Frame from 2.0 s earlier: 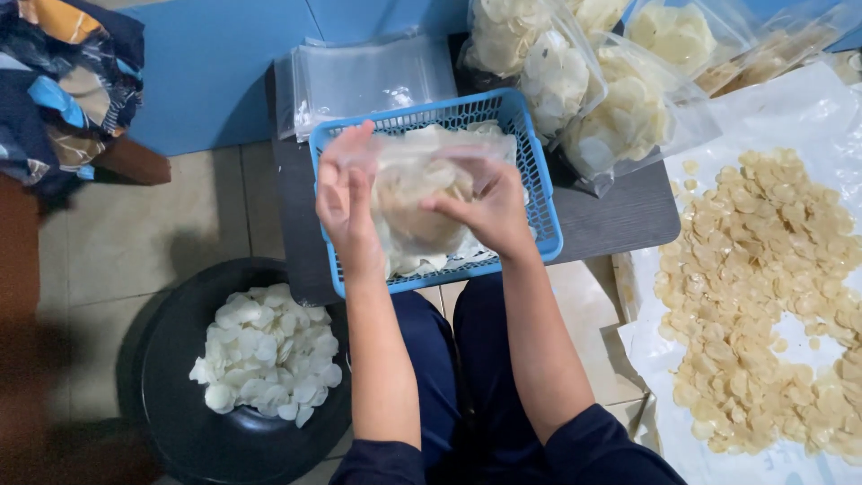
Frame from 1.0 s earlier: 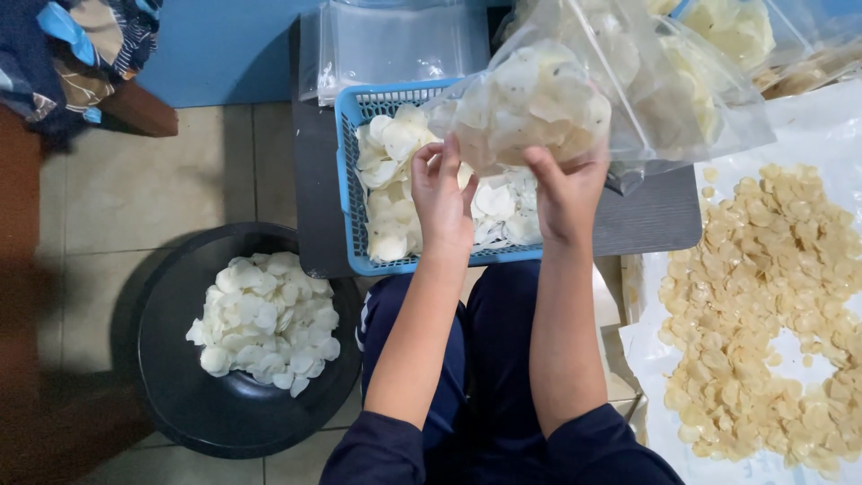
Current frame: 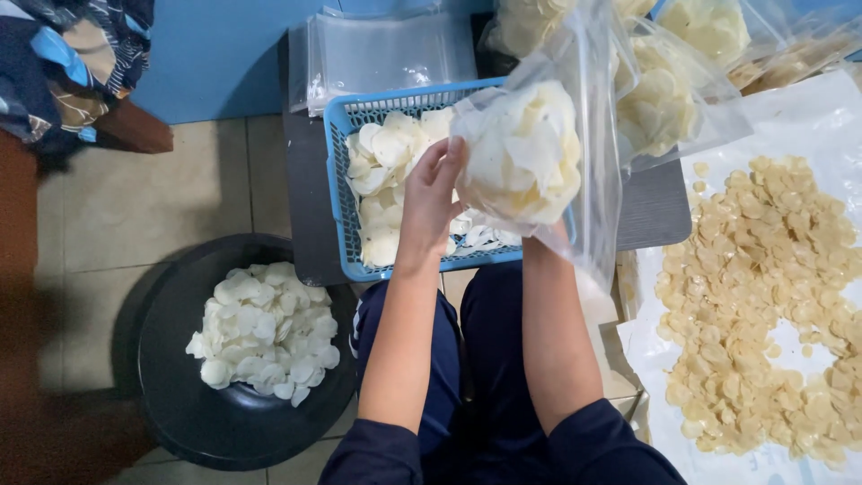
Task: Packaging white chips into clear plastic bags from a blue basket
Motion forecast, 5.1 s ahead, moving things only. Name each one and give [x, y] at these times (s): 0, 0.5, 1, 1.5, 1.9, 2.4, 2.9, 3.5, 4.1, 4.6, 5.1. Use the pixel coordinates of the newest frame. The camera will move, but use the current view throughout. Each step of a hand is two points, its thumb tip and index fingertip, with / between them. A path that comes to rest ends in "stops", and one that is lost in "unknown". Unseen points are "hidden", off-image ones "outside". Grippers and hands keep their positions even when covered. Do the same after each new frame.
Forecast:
clear plastic bag filled with white chips: [528, 151] [490, 134] [489, 149] [499, 117] [620, 160] [623, 174] [596, 165] stops
clear plastic zip bag: hidden hidden hidden hidden hidden hidden hidden hidden [416, 64] [373, 63] [386, 277]
left hand: [457, 141]/[466, 139] [436, 138]/[470, 141] [438, 149]/[457, 146] [409, 150]/[428, 148] [421, 138]/[453, 148] [365, 234]/[379, 234] [357, 236]/[366, 235] [310, 209]/[305, 209] [378, 77]/[348, 83] [312, 75]/[313, 67] [305, 362]/[301, 335]
right hand: [596, 182]/[517, 124] [588, 223]/[546, 171] [526, 196]/[506, 135] [490, 191]/[504, 130] [533, 203]/[581, 173] [571, 197]/[625, 181] [567, 215]/[624, 190] [617, 347]/[654, 333] [561, 363]/[582, 329] [553, 366]/[561, 332] [519, 343]/[549, 270]

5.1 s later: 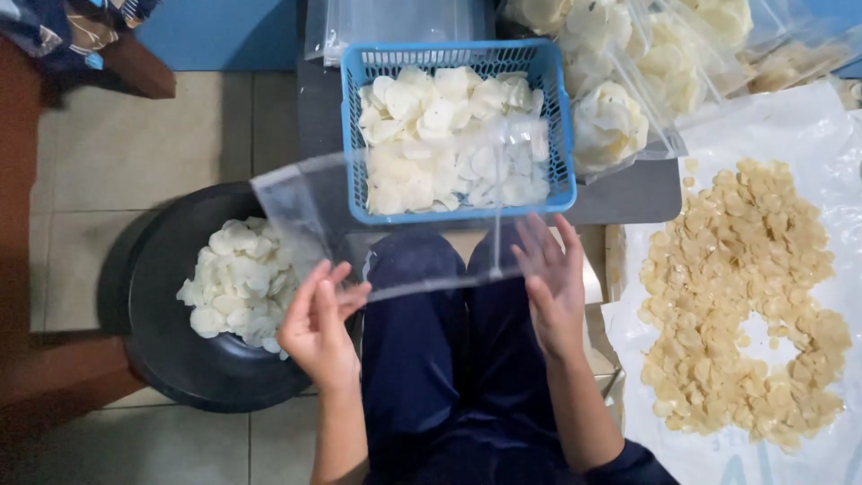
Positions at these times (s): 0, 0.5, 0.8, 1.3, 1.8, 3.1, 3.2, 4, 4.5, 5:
clear plastic zip bag: [404, 209] [440, 239] [450, 209] [498, 231] [464, 239] [485, 203] [489, 197] [493, 187] [561, 213] [500, 226]
left hand: [322, 285]/[319, 262] [445, 289]/[328, 284] [569, 379]/[511, 299] [488, 336]/[488, 322] [522, 320]/[502, 312] [488, 287]/[475, 241] [482, 284]/[479, 233] [504, 287]/[474, 235] [538, 333]/[523, 289] [570, 318]/[507, 235]
right hand: [526, 278]/[558, 217] [559, 302]/[566, 298] [517, 337]/[525, 314] [480, 334]/[502, 299] [503, 326]/[513, 316] [524, 351]/[499, 315] [523, 350]/[502, 305] [523, 281]/[515, 230] [579, 149]/[549, 131] [469, 252]/[488, 179]

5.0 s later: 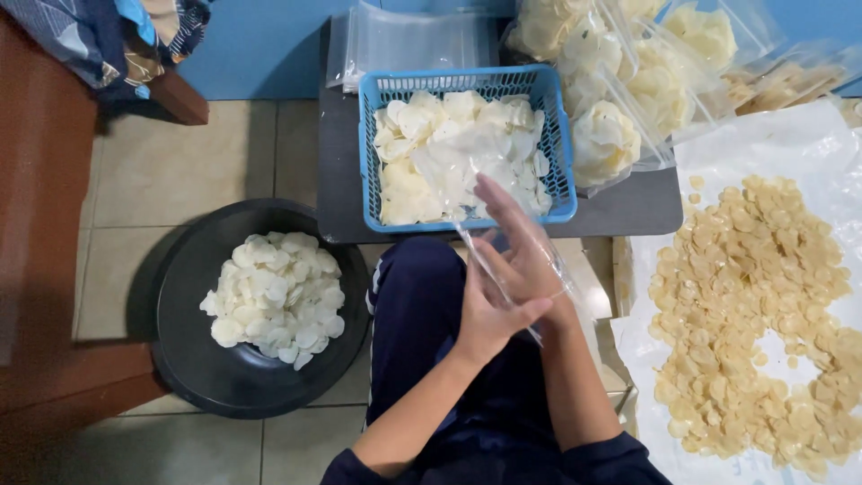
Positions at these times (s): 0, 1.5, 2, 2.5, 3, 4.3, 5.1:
clear plastic zip bag: [496, 222] [390, 67] [427, 90] [445, 88] [420, 87] [482, 96] [466, 97]
left hand: [563, 310]/[502, 233] [449, 98]/[334, 32] [471, 134]/[389, 46] [492, 145]/[401, 39] [468, 134]/[373, 41] [515, 157]/[437, 45] [507, 159]/[424, 47]
right hand: [465, 243]/[483, 174] [456, 144]/[441, 127] [551, 24]/[563, 13] [453, 60]/[469, 39] [460, 126]/[480, 133] [582, 19]/[584, 14] [515, 57]/[512, 65]

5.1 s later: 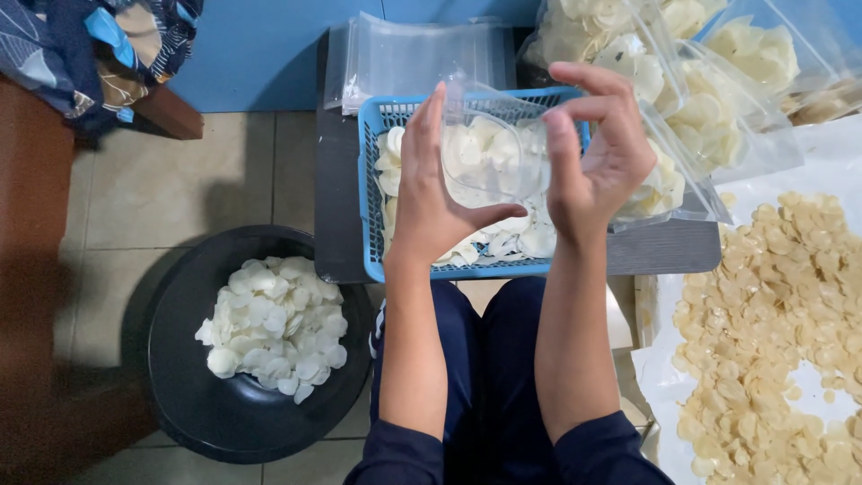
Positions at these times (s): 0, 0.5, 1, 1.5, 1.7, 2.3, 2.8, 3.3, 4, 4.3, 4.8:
clear plastic zip bag: [488, 145] [432, 147] [422, 144] [425, 148] [468, 140] [468, 136] [446, 137] [438, 136] [451, 141] [464, 138] [451, 137]
bunch of white chips: hidden hidden hidden [480, 125] [589, 60] [489, 127] hidden hidden hidden hidden hidden
bunch of white chips: hidden hidden hidden hidden hidden hidden hidden hidden [556, 61] [523, 85] hidden
left hand: [532, 212]/[440, 91] [493, 191]/[370, 88] [481, 189]/[363, 87] [483, 188]/[366, 88] [510, 194]/[410, 86] [520, 196]/[422, 86] [499, 191]/[391, 84] [492, 192]/[386, 86] [501, 194]/[396, 87] [514, 200]/[414, 89] [499, 193]/[397, 86]
right hand: [552, 115]/[548, 123] [485, 173]/[477, 162] [441, 173]/[458, 182] [493, 133]/[499, 141] [599, 76]/[584, 82] [513, 108]/[503, 104] [489, 125]/[491, 125] [457, 161]/[468, 130] [569, 63]/[559, 54] [557, 82]/[548, 67] [518, 104]/[514, 101]

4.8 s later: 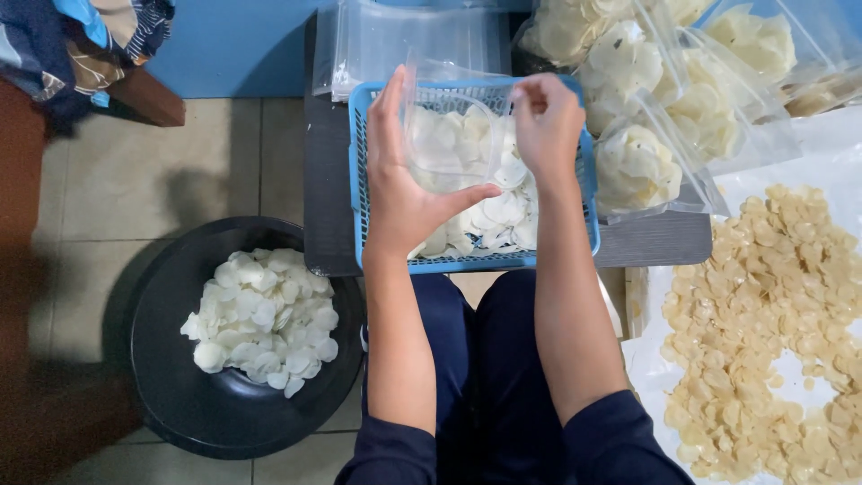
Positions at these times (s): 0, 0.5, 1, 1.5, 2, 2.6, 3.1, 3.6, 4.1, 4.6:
clear plastic zip bag: [457, 128] [446, 129] [451, 136] [453, 135] [448, 135] [445, 137] [458, 140] [467, 134] [466, 136] [422, 127]
bunch of white chips: hidden hidden hidden hidden hidden hidden [571, 56] [525, 109] hidden hidden
left hand: [505, 187]/[401, 74] [496, 187]/[391, 75] [502, 193]/[396, 78] [505, 191]/[398, 81] [498, 191]/[392, 79] [496, 192]/[390, 81] [505, 195]/[403, 82] [512, 201]/[412, 83] [508, 197]/[408, 82] [482, 178]/[365, 79]
right hand: [522, 95]/[517, 92] [507, 145]/[502, 140] [546, 73]/[546, 82] [523, 106]/[500, 80] [507, 161]/[499, 143] [494, 190]/[499, 168] [589, 65]/[593, 60] [517, 102]/[543, 77] [544, 89]/[543, 76] [499, 198]/[502, 173]

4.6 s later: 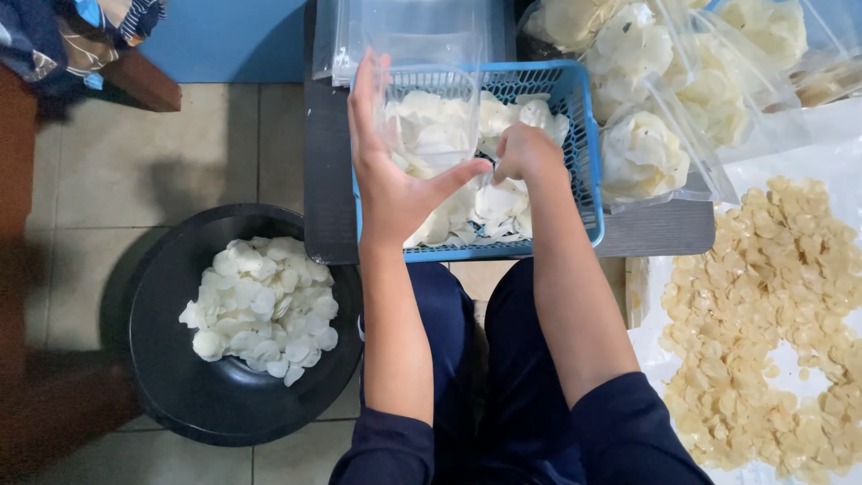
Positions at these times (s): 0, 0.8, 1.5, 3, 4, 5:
clear plastic zip bag: [430, 110] [446, 115] [485, 122] [458, 97] [495, 93] [442, 99]
bunch of white chips: hidden [513, 127] [547, 71] hidden hidden hidden
left hand: [489, 165]/[371, 60] [502, 168]/[388, 60] [532, 187]/[435, 65] [405, 149]/[457, 117] [355, 119]/[386, 80] [362, 118]/[387, 92]
right hand: [501, 188]/[505, 163] [529, 127]/[532, 124] [581, 83]/[591, 80] [510, 103]/[473, 58] [484, 137]/[524, 43] [539, 120]/[549, 100]

